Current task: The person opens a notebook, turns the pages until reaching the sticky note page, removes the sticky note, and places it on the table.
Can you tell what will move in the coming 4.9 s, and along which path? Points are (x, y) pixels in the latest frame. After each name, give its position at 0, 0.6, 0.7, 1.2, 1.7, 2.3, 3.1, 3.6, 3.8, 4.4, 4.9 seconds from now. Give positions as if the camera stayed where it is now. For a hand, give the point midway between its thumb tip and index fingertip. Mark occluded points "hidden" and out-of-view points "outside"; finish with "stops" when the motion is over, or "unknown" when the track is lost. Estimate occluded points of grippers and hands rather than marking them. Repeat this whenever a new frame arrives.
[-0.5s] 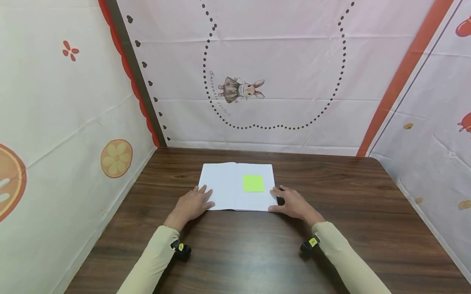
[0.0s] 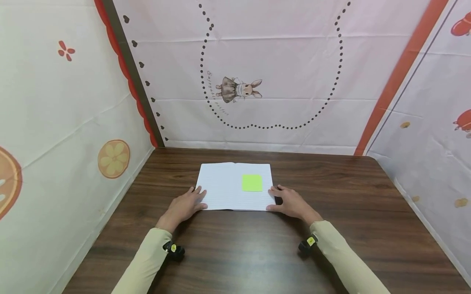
yellow-green sticky note: (252, 183) (252, 183) (252, 183) (252, 183) (252, 183) (248, 182) (245, 179) (250, 170) (257, 167) (288, 181) (286, 186)
right hand: (266, 199) (265, 200) (266, 200) (254, 190) (244, 190) (245, 186) (245, 183) (251, 173) (259, 172) (290, 184) (288, 191)

